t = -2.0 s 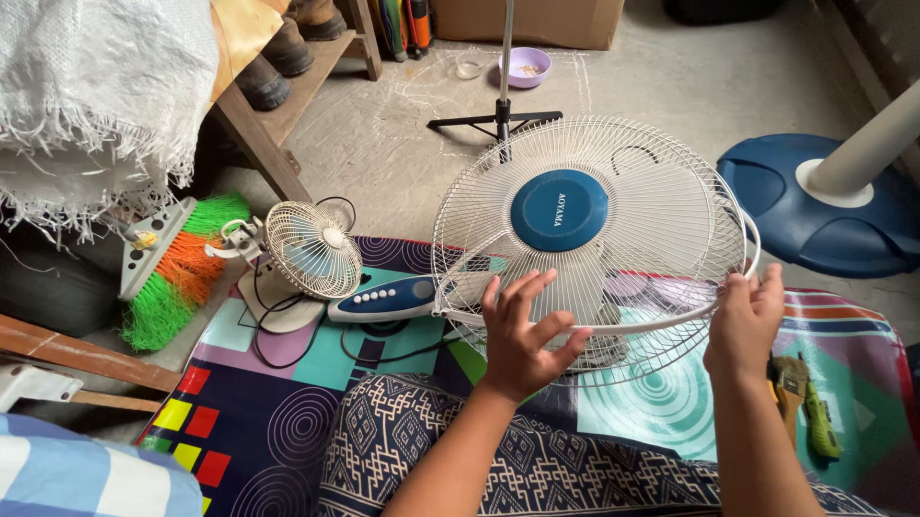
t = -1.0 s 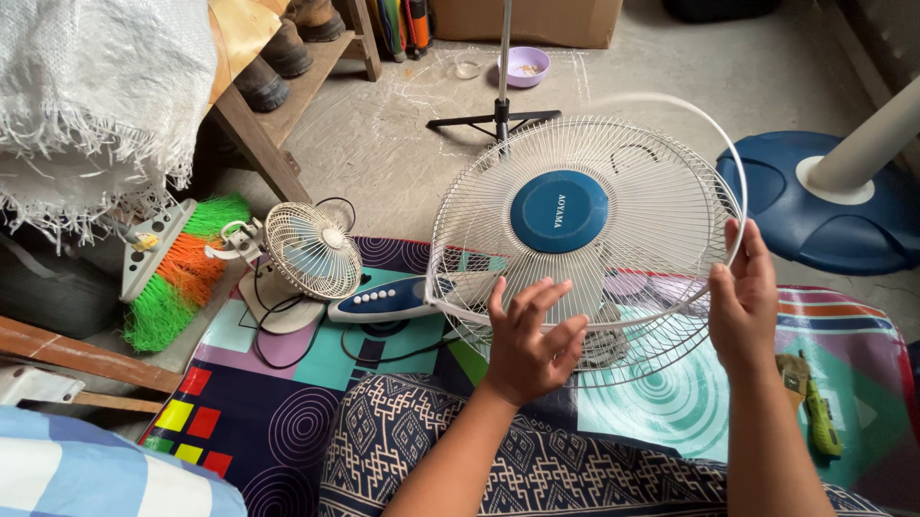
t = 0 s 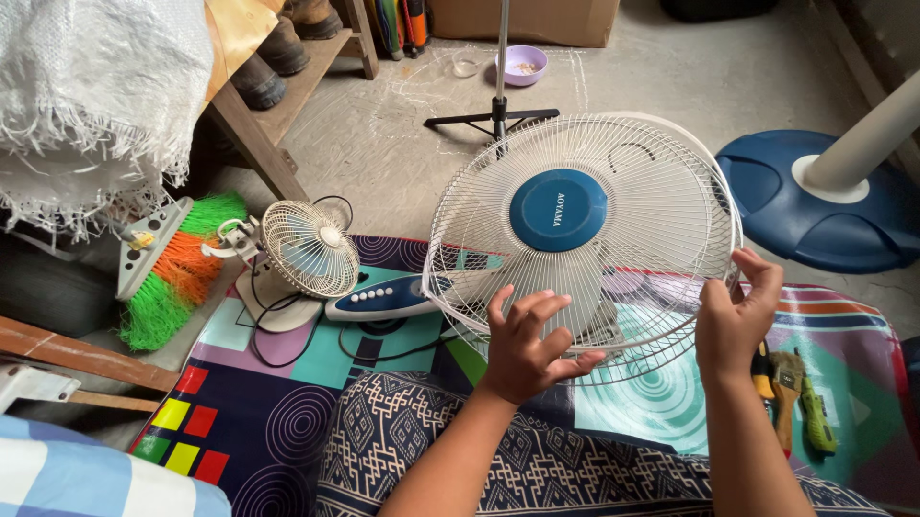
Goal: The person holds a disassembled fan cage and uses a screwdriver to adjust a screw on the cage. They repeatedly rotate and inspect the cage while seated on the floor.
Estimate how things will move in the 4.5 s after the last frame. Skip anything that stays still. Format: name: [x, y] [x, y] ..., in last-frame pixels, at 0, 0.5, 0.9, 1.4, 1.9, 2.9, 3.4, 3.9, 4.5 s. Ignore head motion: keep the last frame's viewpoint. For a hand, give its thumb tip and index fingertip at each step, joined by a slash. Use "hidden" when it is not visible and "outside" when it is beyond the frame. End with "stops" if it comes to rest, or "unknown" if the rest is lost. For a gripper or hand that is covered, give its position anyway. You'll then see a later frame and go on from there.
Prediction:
thin white plastic fan rim ring: [584, 230] [582, 231] [582, 233] [582, 247] [585, 248] [598, 257] stops
left hand: [605, 355]/[559, 346] [604, 355]/[560, 346] [602, 354]/[561, 340] [601, 360]/[562, 338] [599, 361]/[562, 334] [435, 282]/[427, 274] [433, 278]/[421, 269] [570, 338]/[539, 269] [576, 362]/[553, 279]
right hand: [715, 287]/[733, 263] [715, 281]/[743, 260] [701, 285]/[718, 242] [693, 293]/[711, 249] [689, 287]/[717, 250] [695, 286]/[722, 249] [704, 281]/[734, 254] [698, 280]/[727, 247] [726, 265]/[738, 244]

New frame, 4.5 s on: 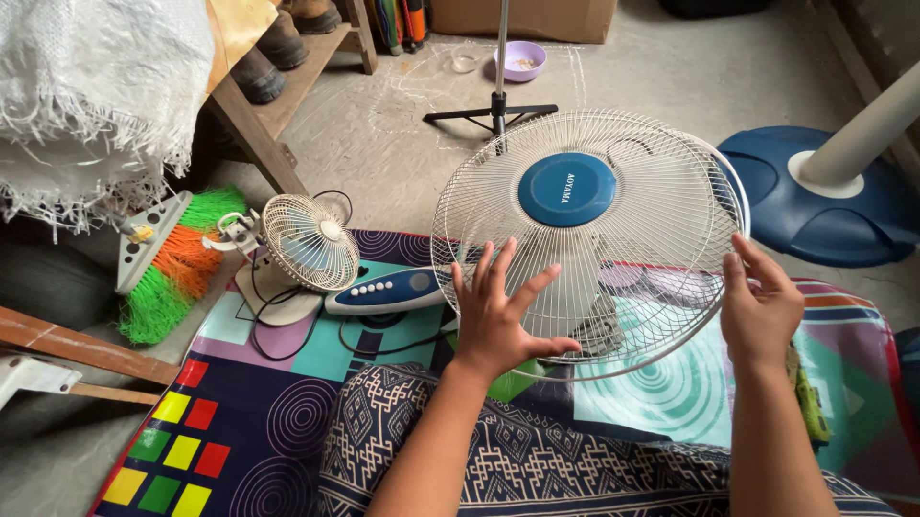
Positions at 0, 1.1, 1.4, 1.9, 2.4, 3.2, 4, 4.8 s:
white wire front fan grille with blue hub: [582, 218] [578, 216] [568, 216] [565, 220] [568, 219] [552, 227] [628, 330] [638, 324]
thin white plastic fan rim ring: [601, 253] [590, 245] [594, 246] [593, 247] [594, 248] [588, 239] [658, 301] [648, 314]
left hand: [578, 352]/[555, 269] [569, 343]/[548, 264] [561, 343]/[539, 265] [563, 350]/[541, 275] [562, 349]/[539, 274] [530, 309]/[519, 277] [477, 163]/[483, 143] [568, 198]/[550, 212]
right hand: [726, 257]/[738, 236] [734, 269]/[740, 252] [732, 266]/[741, 249] [715, 259]/[734, 240] [715, 260]/[713, 242] [712, 250]/[700, 233] [814, 230]/[787, 220] [802, 249]/[782, 227]

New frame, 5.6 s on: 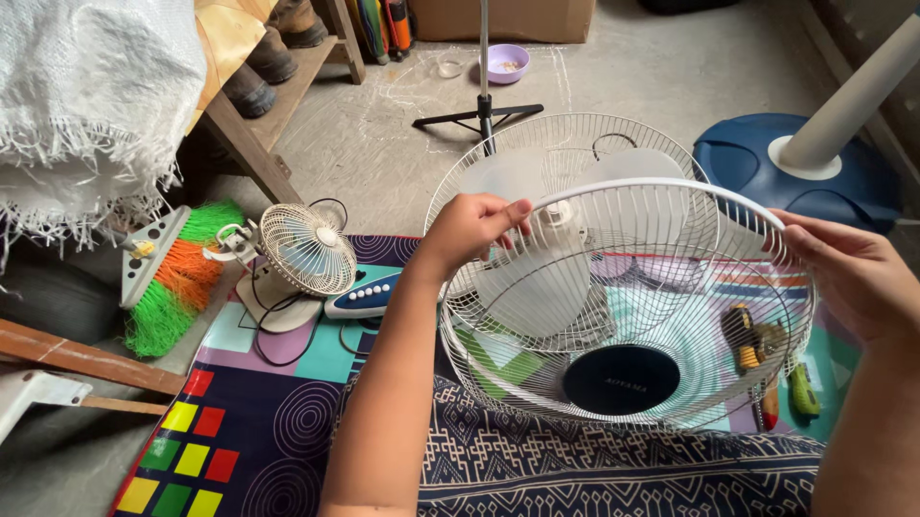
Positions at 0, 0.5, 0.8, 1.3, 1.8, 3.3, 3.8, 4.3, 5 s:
white wire front fan grille with blue hub: [627, 309] [629, 307] [636, 308] [616, 298] [607, 294] [602, 296] stops
thin white plastic fan rim ring: [628, 300] [629, 300] [635, 301] [613, 293] [604, 287] [600, 290] [604, 286] [603, 286] [598, 291]
left hand: [528, 204]/[522, 233] [484, 240]/[497, 259] [462, 267]/[476, 292] [447, 271]/[459, 292] [436, 263]/[451, 275] [428, 274]/[443, 278] [429, 273]/[447, 268] [429, 271]/[446, 266] [430, 284]/[445, 287]
right hand: [787, 229]/[770, 215] [805, 246]/[786, 227] [821, 263]/[798, 241] [788, 279]/[754, 277] [777, 274]/[752, 266] [775, 281]/[757, 273] [779, 277]/[759, 263] [780, 279]/[762, 259] [772, 290]/[747, 272]

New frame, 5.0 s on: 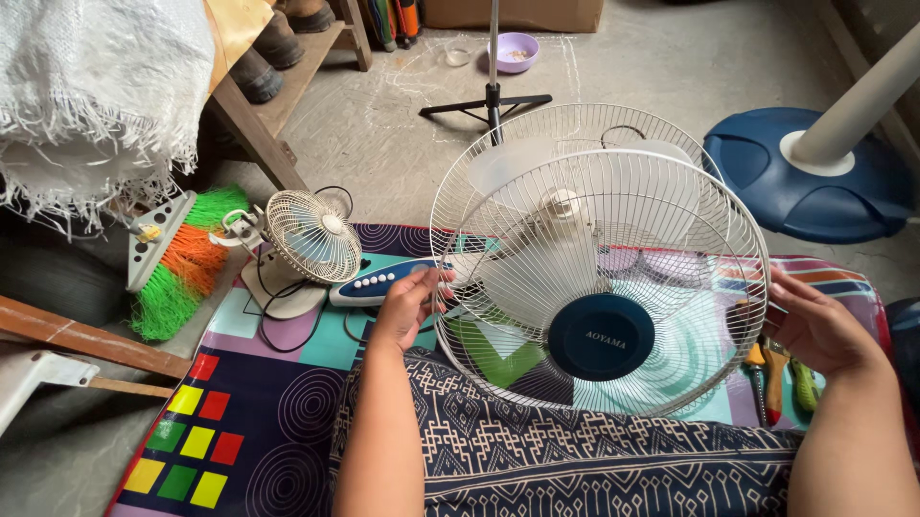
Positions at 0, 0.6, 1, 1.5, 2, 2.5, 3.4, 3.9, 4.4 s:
white wire front fan grille with blue hub: [602, 287] [604, 277] [615, 258] [614, 235] [623, 186] [637, 155] [631, 162] [640, 156] [650, 147]
thin white plastic fan rim ring: [601, 281] [602, 268] [614, 251] [614, 236] [629, 197] [648, 186] [634, 168] [649, 162] [663, 169]
left hand: [432, 270]/[448, 274] [427, 269]/[438, 273] [428, 238]/[438, 248] [418, 203]/[427, 209] [415, 182]/[421, 188] [411, 172]/[434, 176] [410, 185]/[424, 199] [413, 183]/[431, 194] [420, 190]/[444, 191]
right hand: [776, 284]/[752, 266] [778, 289]/[746, 287] [800, 256]/[777, 262] [817, 257]/[793, 270] [820, 291]/[808, 261] [822, 285]/[829, 258] [791, 273]/[795, 234] [820, 276]/[828, 237] [828, 268]/[839, 232]

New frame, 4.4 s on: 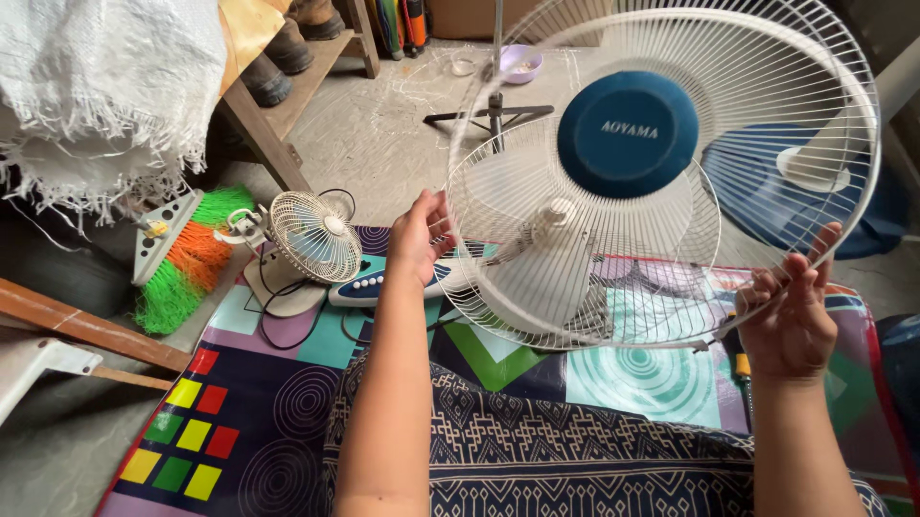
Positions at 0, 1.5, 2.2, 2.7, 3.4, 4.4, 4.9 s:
white wire front fan grille with blue hub: [647, 158] [621, 213] [617, 214] [604, 219] [597, 217] [596, 208] [585, 225]
thin white plastic fan rim ring: [658, 180] [637, 240] [623, 235] [607, 236] [599, 235] [596, 238] [590, 239]
left hand: [425, 193]/[448, 195] [528, 302]/[518, 294] [476, 290]/[487, 281] [467, 287]/[472, 289] [456, 288]/[467, 282] [446, 287]/[470, 296] [447, 295]/[468, 303]
right hand: [815, 279]/[827, 245] [727, 319]/[747, 293] [721, 319]/[740, 294] [715, 320]/[731, 295] [711, 320]/[725, 294] [707, 318]/[723, 291] [695, 317]/[708, 290]

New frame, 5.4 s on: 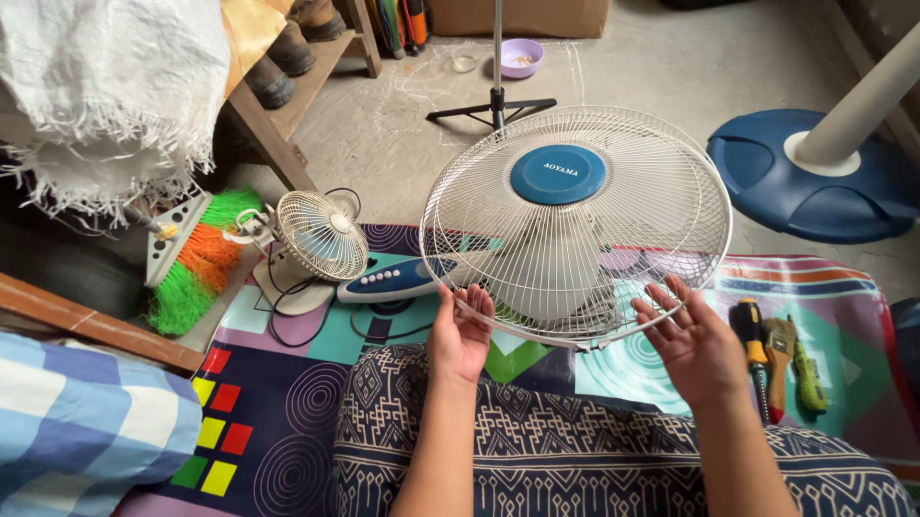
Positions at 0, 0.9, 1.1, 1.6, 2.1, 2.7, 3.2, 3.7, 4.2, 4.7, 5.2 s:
white wire front fan grille with blue hub: [572, 211] [567, 207] [567, 207] [570, 207] [574, 202] [558, 197] [566, 198] [567, 200] [567, 202] [575, 203] [575, 205]
thin white plastic fan rim ring: [576, 230] [572, 223] [572, 220] [576, 220] [582, 214] [564, 213] [569, 213] [573, 212] [574, 215] [581, 217] [582, 218]
green-handled screwdriver: [805, 373] [805, 373] [805, 373] [805, 373] [805, 373] [805, 373] [794, 361] [765, 276] [688, 276] [719, 323] [703, 316]
left hand: [440, 289]/[459, 296] [439, 287]/[461, 291] [438, 286]/[461, 292] [471, 296]/[493, 296] [554, 327]/[535, 305] [542, 322]/[525, 305] [543, 317]/[530, 305] [549, 319]/[533, 302] stops
right hand: [698, 296]/[671, 283] [634, 327]/[623, 311] [619, 327]/[616, 319] [623, 322]/[620, 317] [625, 314]/[620, 309] [805, 323]/[816, 319] [789, 385]/[809, 376] [760, 302]/[767, 289] [691, 321]/[705, 288] [772, 330]/[778, 307] [755, 320]/[763, 298]

